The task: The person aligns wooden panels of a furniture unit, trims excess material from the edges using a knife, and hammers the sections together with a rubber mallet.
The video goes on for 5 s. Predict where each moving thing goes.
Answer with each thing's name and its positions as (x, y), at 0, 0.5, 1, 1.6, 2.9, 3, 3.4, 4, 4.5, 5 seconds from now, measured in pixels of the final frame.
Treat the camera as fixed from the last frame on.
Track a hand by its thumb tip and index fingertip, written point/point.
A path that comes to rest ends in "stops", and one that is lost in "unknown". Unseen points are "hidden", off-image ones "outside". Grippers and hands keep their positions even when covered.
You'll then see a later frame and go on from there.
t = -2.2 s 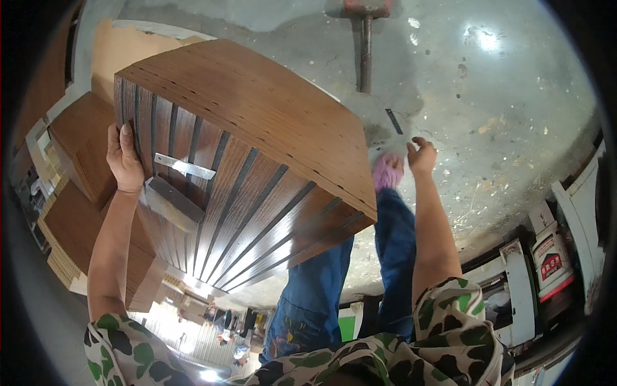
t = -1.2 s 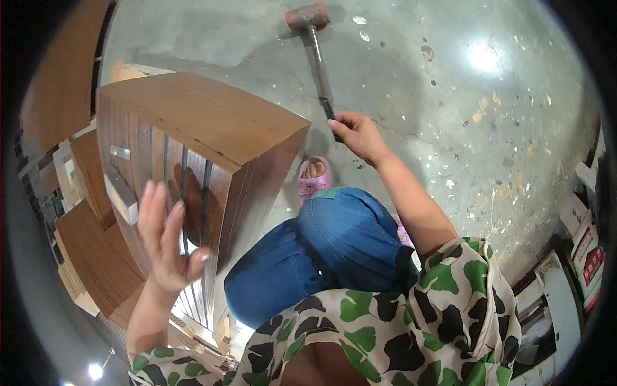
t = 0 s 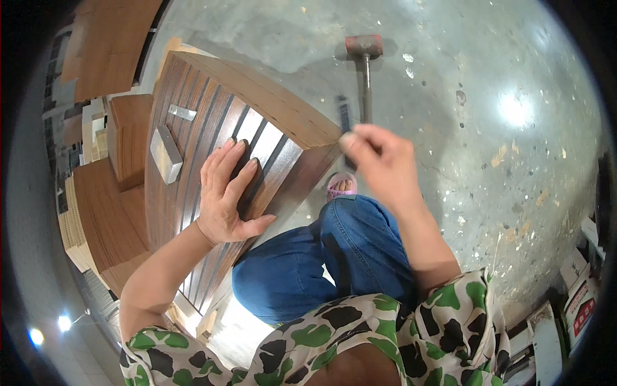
black utility knife blade: (346, 130) (359, 125) (375, 149) (354, 136) (361, 164) stops
left hand: (271, 216)/(254, 161) (275, 209)/(260, 156) (273, 208)/(258, 156) (271, 211)/(256, 159) (317, 152)/(318, 137) (319, 150)/(319, 141) (318, 149)/(317, 144) (319, 147)/(318, 147) (319, 164)/(328, 128) (308, 163)/(315, 127)
right hand: (347, 141)/(347, 142) (359, 131)/(357, 134) (372, 149)/(373, 148) (353, 143)/(353, 146) (359, 167)/(356, 164) (357, 170)/(356, 166) (357, 167)/(355, 164) (359, 165)/(356, 164) stops

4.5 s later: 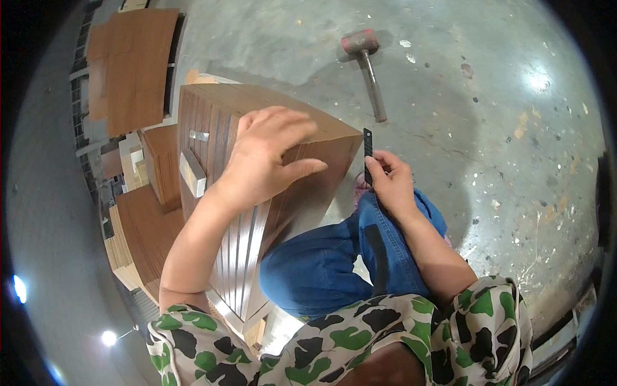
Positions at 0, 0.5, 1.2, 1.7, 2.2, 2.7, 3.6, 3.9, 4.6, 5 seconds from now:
black utility knife blade: (368, 155) (367, 155) (372, 152) (372, 152) (371, 151) (369, 140) (308, 154) (348, 127) (386, 130) (369, 133)
left hand: (310, 163)/(310, 128) (301, 164)/(296, 130) (291, 172)/(288, 139) (291, 171)/(289, 142) (291, 172)/(289, 136) (269, 191)/(252, 155) (268, 195)/(250, 161) (275, 190)/(260, 153) (272, 188)/(257, 153) (266, 193)/(252, 157)
right hand: (368, 159)/(367, 158) (366, 157)/(365, 158) (372, 155)/(368, 156) (373, 155)/(370, 157) (371, 153)/(369, 154) (371, 143)/(373, 144) (323, 165)/(323, 153) (354, 136)/(355, 133) (387, 132)/(388, 132) (368, 142)/(370, 142)

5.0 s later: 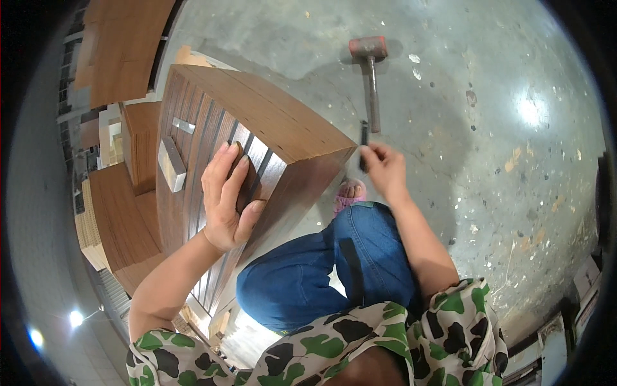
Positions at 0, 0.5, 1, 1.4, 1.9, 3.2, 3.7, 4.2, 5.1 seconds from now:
black utility knife blade: (363, 145) (354, 147) (353, 137) (331, 151) (376, 136) (296, 179) (357, 150) (345, 151) (366, 138)
right hand: (362, 154)/(363, 154) (356, 153)/(356, 149) (357, 144)/(355, 143) (336, 161)/(336, 163) (380, 140)/(380, 138) (304, 198)/(303, 188) (354, 157)/(356, 154) (344, 155)/(347, 151) (368, 144)/(366, 142)

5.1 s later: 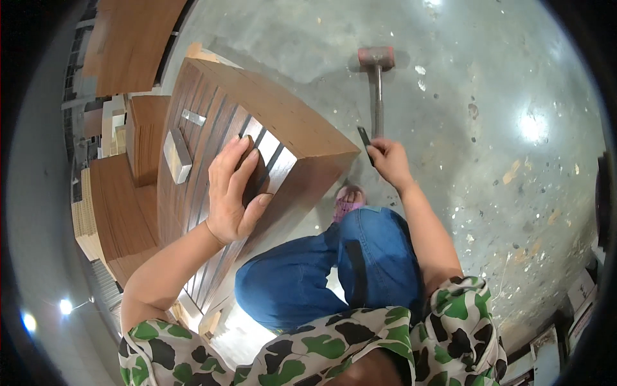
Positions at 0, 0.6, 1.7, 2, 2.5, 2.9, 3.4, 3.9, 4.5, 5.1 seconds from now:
black utility knife blade: (367, 145) (362, 147) (384, 150) (337, 155) (344, 157) (352, 153) (372, 148) (355, 146) (357, 139) (368, 157)
right hand: (370, 150)/(367, 149) (359, 159)/(358, 154) (382, 151)/(384, 152) (339, 161)/(343, 153) (342, 167)/(344, 165) (348, 161)/(351, 160) (376, 150)/(377, 147) (357, 152)/(357, 148) (357, 143)/(357, 140) (368, 161)/(370, 161)

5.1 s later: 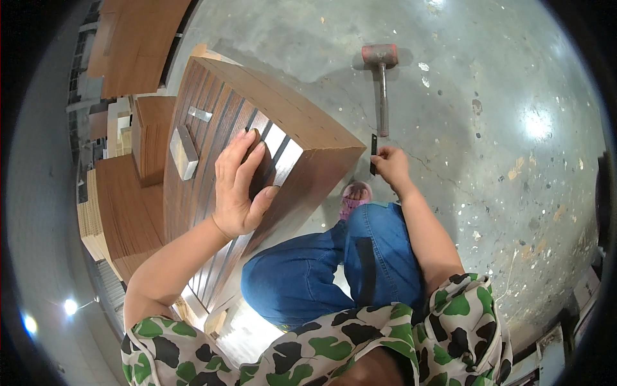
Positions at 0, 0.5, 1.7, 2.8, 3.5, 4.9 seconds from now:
black utility knife blade: (373, 154) (355, 148) (314, 158) (345, 148) (368, 152) (320, 146)
right hand: (373, 158)/(376, 159) (355, 153)/(357, 150) (320, 173)/(319, 161) (344, 153)/(345, 153) (366, 150)/(370, 156) (333, 156)/(336, 156)

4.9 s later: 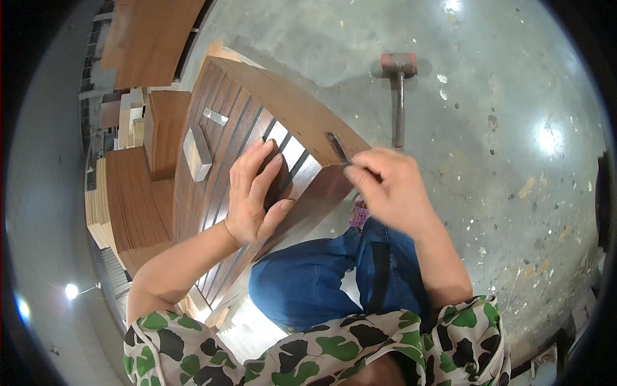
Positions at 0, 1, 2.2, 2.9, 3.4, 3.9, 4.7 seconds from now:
black utility knife blade: (342, 159) (385, 155) (387, 153) (384, 154) (369, 166) (389, 158) (378, 153)
right hand: (354, 171)/(357, 170) (386, 159)/(387, 157) (389, 161)/(388, 158) (385, 160)/(386, 156) (370, 172)/(373, 172) (388, 163)/(389, 164) (381, 155)/(383, 156)

